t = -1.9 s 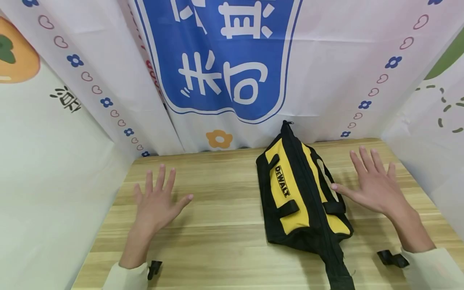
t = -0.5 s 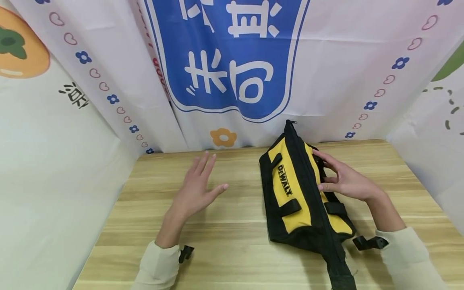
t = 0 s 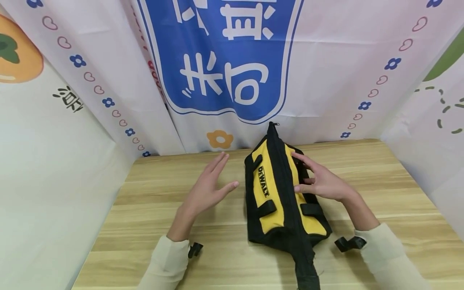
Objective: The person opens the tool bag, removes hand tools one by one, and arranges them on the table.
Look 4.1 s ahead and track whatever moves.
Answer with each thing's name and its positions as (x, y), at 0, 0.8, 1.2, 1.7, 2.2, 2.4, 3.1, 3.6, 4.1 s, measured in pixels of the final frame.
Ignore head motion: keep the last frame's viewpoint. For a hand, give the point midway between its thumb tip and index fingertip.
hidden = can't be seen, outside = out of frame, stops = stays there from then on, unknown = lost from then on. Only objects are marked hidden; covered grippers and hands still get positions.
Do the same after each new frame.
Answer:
yellow and black DeWalt tool bag: (286, 196) (264, 196) stops
left hand: (228, 168) (233, 155) (231, 148) (233, 137) (239, 130) (241, 129) (244, 127) stops
right hand: (285, 170) (263, 171) (267, 159) (262, 139) (256, 129) (255, 128) stops

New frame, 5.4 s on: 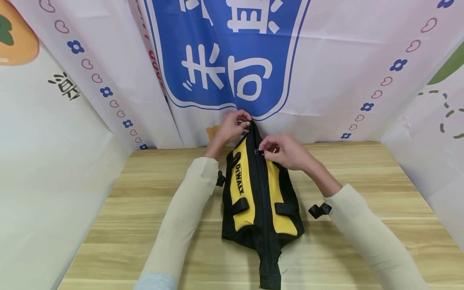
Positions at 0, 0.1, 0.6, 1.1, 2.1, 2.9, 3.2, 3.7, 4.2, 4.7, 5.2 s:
left hand: (243, 122) (243, 122) (244, 123) (244, 122) (244, 122) (244, 152) (249, 156) (238, 162) (221, 167) (209, 167) (202, 168)
right hand: (256, 153) (258, 157) (262, 180) (266, 205) (270, 220) (263, 168) (257, 169) (271, 171) (283, 171) (298, 168) (303, 168)

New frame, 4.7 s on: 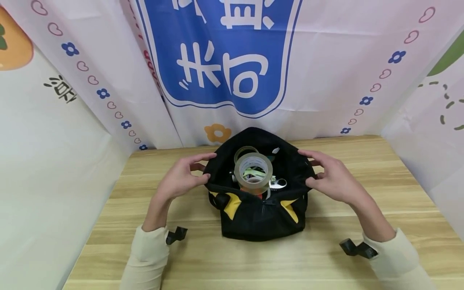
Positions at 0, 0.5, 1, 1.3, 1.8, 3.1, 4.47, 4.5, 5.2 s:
large clear packing tape roll: (254, 172) (254, 172) (254, 172) (254, 172) (254, 172) (254, 172) (248, 164) (248, 164) (289, 136)
left hand: (206, 166) (200, 167) (212, 163) (218, 162) (216, 162) stops
right hand: (297, 165) (302, 165) (289, 161) (283, 161) (281, 154) (242, 152) (246, 147) (247, 145) (295, 118)

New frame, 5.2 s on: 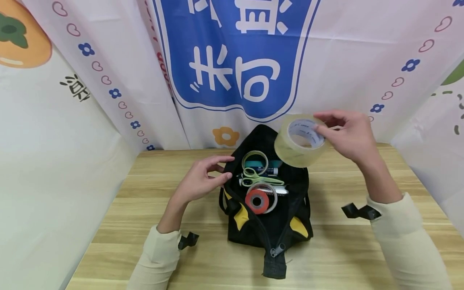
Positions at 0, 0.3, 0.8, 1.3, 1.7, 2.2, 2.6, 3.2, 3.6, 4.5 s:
large clear packing tape roll: (301, 140) (319, 140) (329, 147) (334, 154) (333, 160) (336, 163) stops
right hand: (307, 123) (326, 125) (337, 134) (339, 143) (339, 149) (341, 153) (341, 154) (330, 138) (305, 132) (253, 153)

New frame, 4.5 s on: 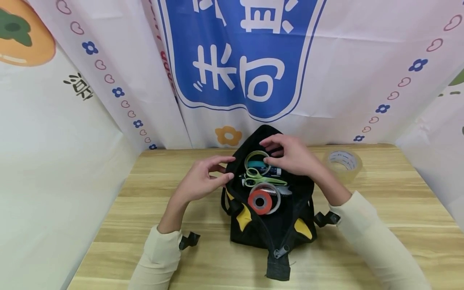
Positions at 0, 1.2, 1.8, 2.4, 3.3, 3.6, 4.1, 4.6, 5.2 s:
light green scissors: (262, 179) (255, 181) (257, 172) (269, 158) (318, 147) (337, 148) (365, 157) (379, 165) (386, 172)
right hand: (257, 153) (246, 172) (247, 163) (261, 144) (315, 129) (334, 132) (361, 141) (374, 150) (382, 158)

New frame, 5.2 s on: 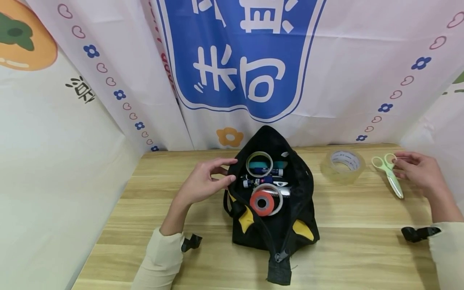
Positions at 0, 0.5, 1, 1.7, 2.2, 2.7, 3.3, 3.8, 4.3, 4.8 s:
right hand: (385, 157) (393, 163) (382, 156) (331, 139) (297, 141) (271, 152) (257, 167) (257, 176) (257, 185) (257, 185)

